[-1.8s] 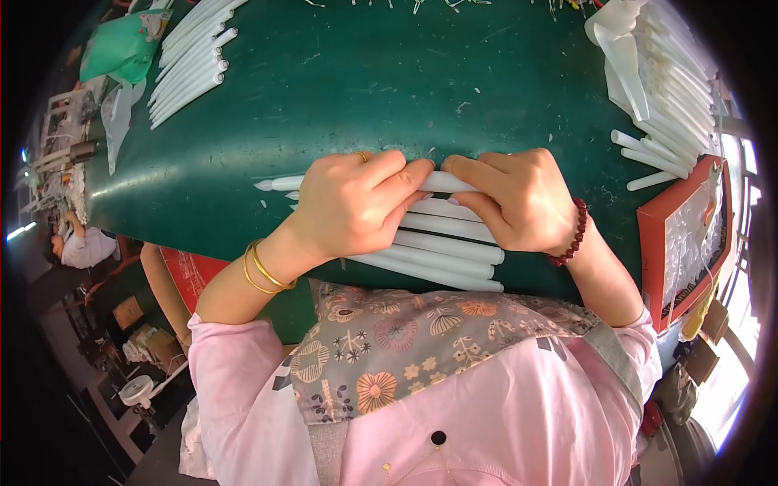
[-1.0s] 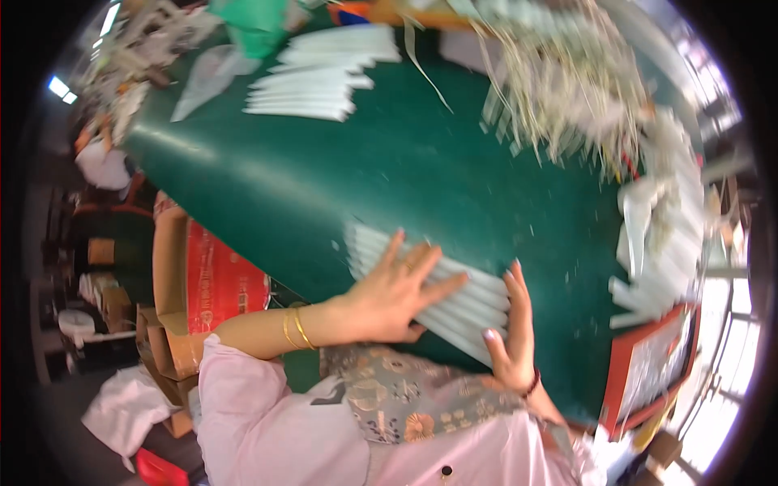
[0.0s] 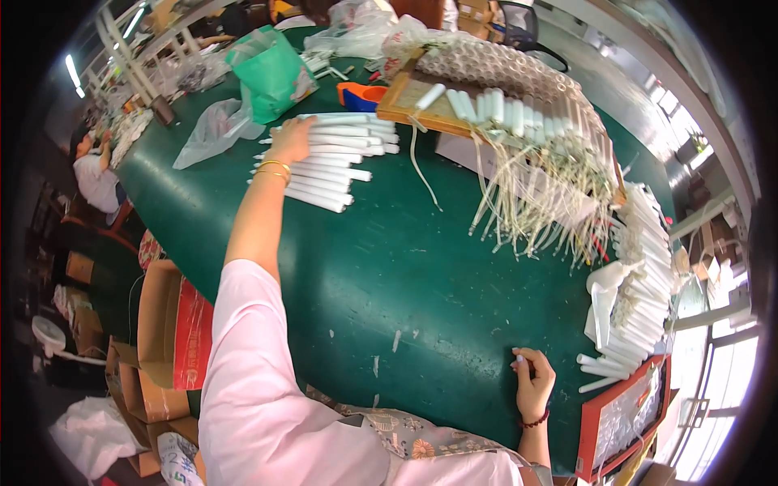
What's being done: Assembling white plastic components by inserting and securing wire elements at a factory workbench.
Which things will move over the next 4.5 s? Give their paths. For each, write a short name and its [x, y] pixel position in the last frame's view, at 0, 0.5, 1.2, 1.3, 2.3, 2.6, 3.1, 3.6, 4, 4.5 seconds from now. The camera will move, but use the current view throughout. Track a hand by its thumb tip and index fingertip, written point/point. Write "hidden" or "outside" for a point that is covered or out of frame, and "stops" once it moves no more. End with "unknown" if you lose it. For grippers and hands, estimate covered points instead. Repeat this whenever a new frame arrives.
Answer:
bunch of white tapered candles: [322, 143] [319, 148] [306, 149] stops
bunch of short white tubes with wires: [492, 134] [492, 134] [492, 134] [473, 129] [453, 134] [464, 140] stops
left hand: [298, 144]/[308, 119] [304, 150]/[324, 120] [442, 125]/[452, 137] [484, 148]/[490, 158] [445, 137]/[459, 160] [463, 157]/[476, 168] [470, 206]/[466, 206] [473, 213]/[468, 211] [480, 204]/[478, 204] [481, 189]/[479, 190]
right hand: [521, 357]/[516, 353] [508, 357]/[505, 350] [505, 250]/[499, 232] [503, 216]/[497, 201] [509, 192]/[515, 191] [496, 219]/[495, 204] [484, 207]/[482, 213] [484, 196]/[481, 200] [497, 209]/[495, 217] [508, 216]/[512, 222]

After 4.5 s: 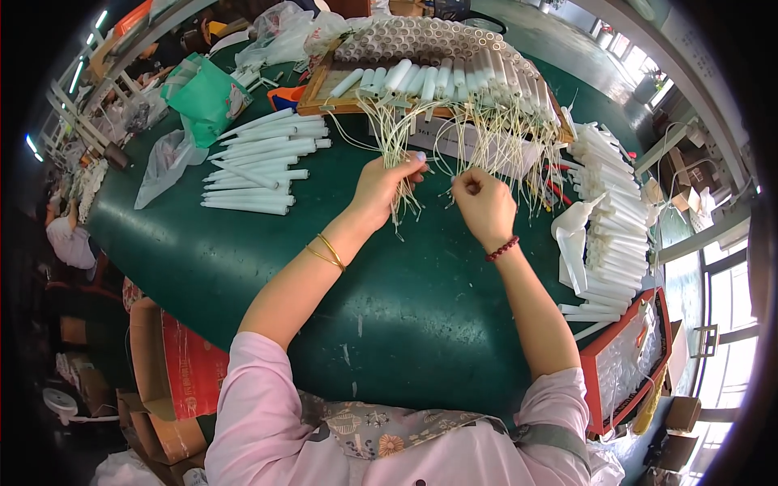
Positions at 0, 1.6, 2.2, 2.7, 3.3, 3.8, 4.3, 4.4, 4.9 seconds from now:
bunch of short white tubes with wires: [391, 114] [381, 109] [370, 67] [277, 295] [414, 343] [435, 353] stops
red rectangular tray: [626, 357] [626, 357] [626, 357] [626, 357] [626, 357] [626, 357] [638, 365] [640, 365] [643, 351]
short white tube with wire: hidden hidden hidden hidden [508, 284] [450, 298] [445, 292] [444, 292] [428, 287]
left hand: [421, 159]/[422, 161] [356, 249]/[363, 214] [313, 344]/[339, 304] [235, 207]/[264, 203] [446, 298]/[463, 293] [453, 302]/[452, 294] [445, 298]/[451, 290] [444, 298]/[450, 290] [435, 294]/[437, 286]
right hand: [456, 181]/[463, 187] [365, 127]/[353, 141] outside/[352, 13] [273, 298]/[292, 327] [470, 370]/[471, 382] [513, 367]/[518, 362] [591, 386]/[596, 377] [595, 392]/[600, 383] [616, 409]/[619, 399]

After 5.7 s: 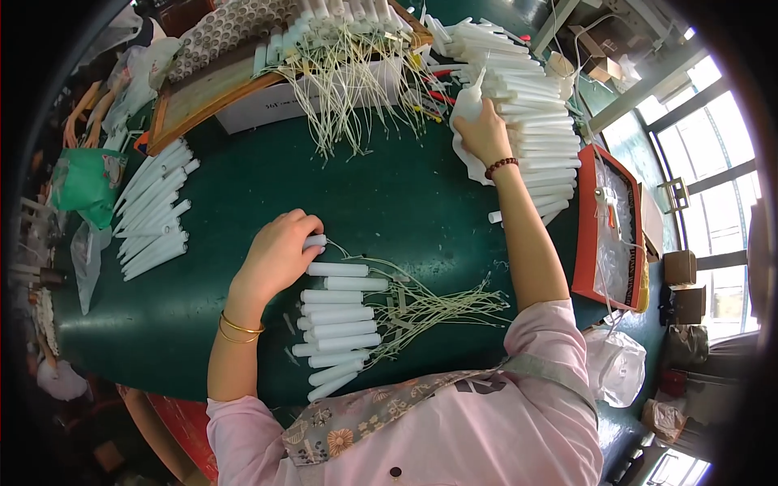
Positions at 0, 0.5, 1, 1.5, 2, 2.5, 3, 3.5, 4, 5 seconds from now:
white glue bottle: [468, 104] [461, 85] stops
long white plastic tube: hidden hidden hidden hidden [533, 173] [499, 172] [443, 192] [404, 216] stops
left hand: [316, 248]/[315, 236] [310, 247]/[305, 236] [342, 229]/[339, 210] [365, 221]/[361, 218] [366, 212]/[361, 210] [365, 206]/[361, 206] [365, 218]/[361, 210] [322, 245]/[318, 232] [336, 236]/[333, 236] [334, 221]/[332, 225]
right hand: [452, 118]/[474, 110] [473, 105]/[488, 82] [425, 250]/[431, 239] [436, 236]/[439, 230] [510, 173]/[508, 161] [550, 165]/[544, 158] [489, 177]/[483, 171] [444, 207]/[436, 196] [448, 224]/[445, 208] [446, 212]/[442, 203]

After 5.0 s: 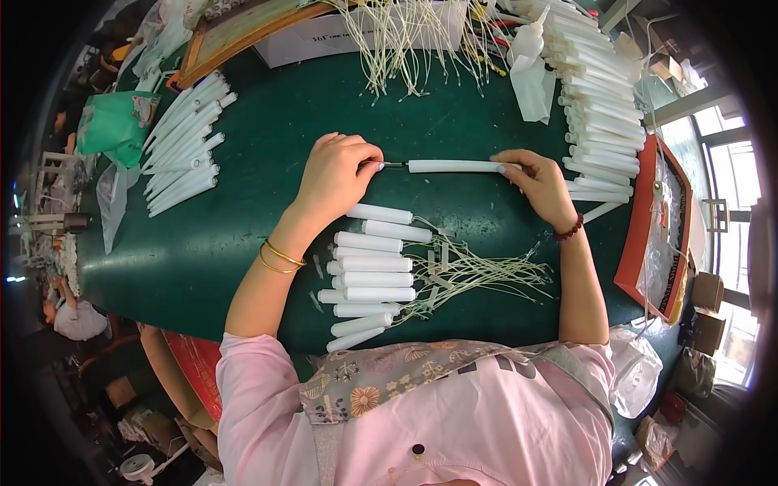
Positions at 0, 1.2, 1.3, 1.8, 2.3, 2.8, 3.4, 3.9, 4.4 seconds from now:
short white tube with wire: hidden [349, 103] [336, 111] stops
long white plastic tube: [459, 166] [435, 99] stops
short white tube with wire: [379, 214] [379, 214] [379, 214] [370, 181] [335, 169] [324, 170] [345, 179] [350, 232] [350, 232]
left hand: [379, 163]/[376, 166] [353, 146]/[358, 123] [371, 200]/[376, 179] [363, 193]/[370, 175] [414, 206]/[422, 193] [404, 181]/[398, 177] [443, 241]/[444, 235] [423, 298]/[428, 265] [395, 263]/[400, 241]
right hand: [501, 170]/[498, 160] [457, 133]/[467, 130] [445, 202]/[465, 198] [451, 201]/[441, 183] [477, 226]/[474, 210] [469, 209]/[473, 205] [495, 261]/[500, 248] [512, 244]/[514, 231] [524, 251]/[524, 245]

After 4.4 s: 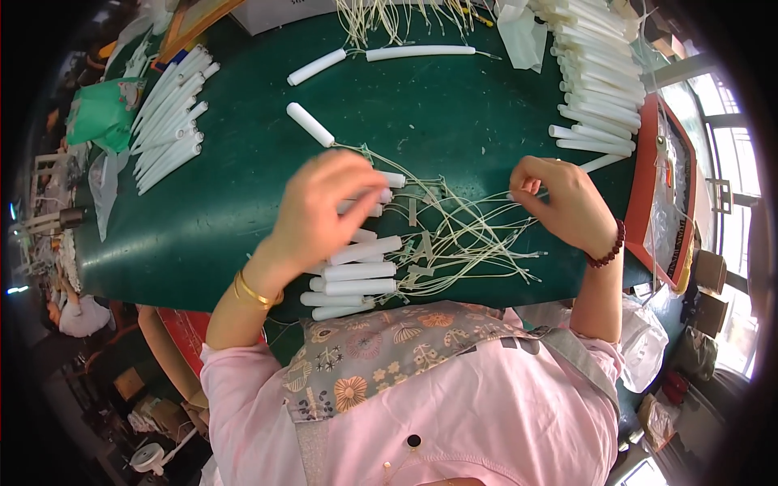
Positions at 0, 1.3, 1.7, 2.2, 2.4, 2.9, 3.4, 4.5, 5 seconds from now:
short white tube with wire: [379, 180] [386, 155] [384, 144] [348, 117] [302, 115] [300, 115] [303, 113] [303, 113] [294, 116]
long white plastic tube: hidden hidden hidden hidden hidden hidden hidden [572, 98] [487, 96]
left hand: [379, 210]/[383, 185] [437, 128]/[435, 114] [339, 151]/[326, 124] [342, 126]/[337, 110] [306, 113]/[308, 91] [443, 91]/[444, 80] [446, 103]/[448, 94] [452, 103]/[449, 99] [357, 84]/[360, 59]
right hand: [521, 196]/[521, 189] [495, 124]/[499, 102] [500, 123]/[490, 100] [540, 109]/[540, 100] [529, 113]/[528, 90] [490, 91]/[494, 89] [489, 100]/[482, 92] [609, 108]/[617, 97] [522, 114]/[516, 97]

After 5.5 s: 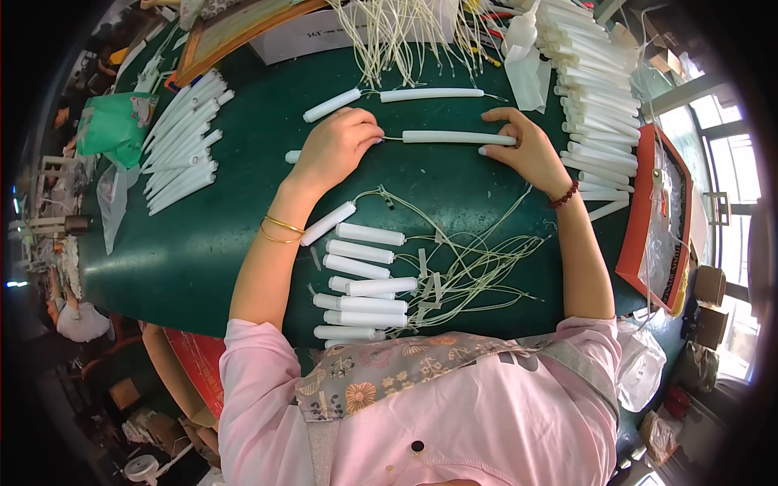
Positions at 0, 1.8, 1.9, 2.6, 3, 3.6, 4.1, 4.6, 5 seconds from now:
short white tube with wire: [327, 224] [327, 224] [329, 224] [340, 227] [347, 230] [346, 233] [352, 231] [363, 234] [356, 235]
short white tube with wire: [304, 156] [347, 120] stops
long white plastic tube: [459, 137] [444, 103] stops
left hand: [381, 139]/[382, 132] [359, 183]/[370, 162] [403, 226]/[419, 212] [408, 217]/[412, 209] [445, 236]/[455, 224] [467, 267]/[471, 257] [475, 255]/[472, 252] [470, 251]/[475, 238] [463, 239]/[459, 233]
right hand: [490, 147]/[488, 127] [451, 174]/[461, 172] [454, 227]/[463, 221] [502, 224]/[501, 208] [490, 273]/[494, 270] [502, 252]/[503, 247] [507, 250]/[501, 240] [485, 243]/[487, 236] [477, 240]/[481, 236]

